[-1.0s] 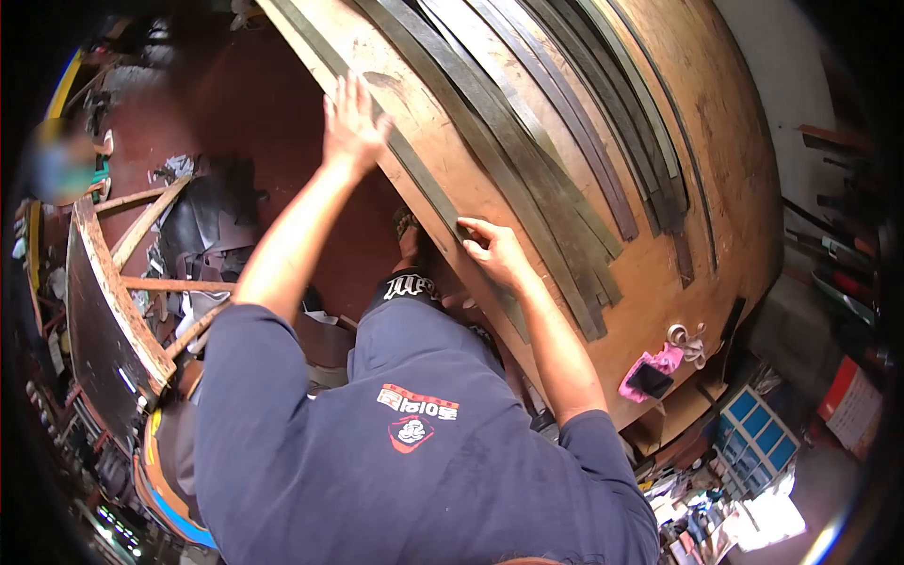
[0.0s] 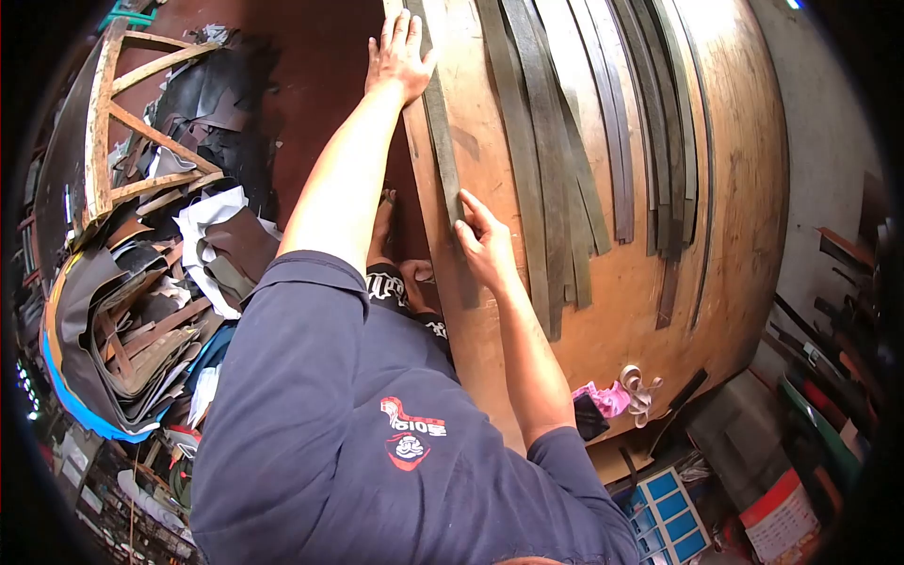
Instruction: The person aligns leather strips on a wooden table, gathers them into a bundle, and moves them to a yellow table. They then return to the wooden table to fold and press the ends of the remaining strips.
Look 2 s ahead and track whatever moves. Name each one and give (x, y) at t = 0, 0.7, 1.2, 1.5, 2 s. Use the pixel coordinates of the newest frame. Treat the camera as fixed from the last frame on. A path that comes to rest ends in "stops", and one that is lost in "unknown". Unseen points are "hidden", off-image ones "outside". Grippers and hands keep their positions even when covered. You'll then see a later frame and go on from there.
long dark olive leather strip: (439, 134) (441, 136) (441, 137) (442, 140) (433, 86)

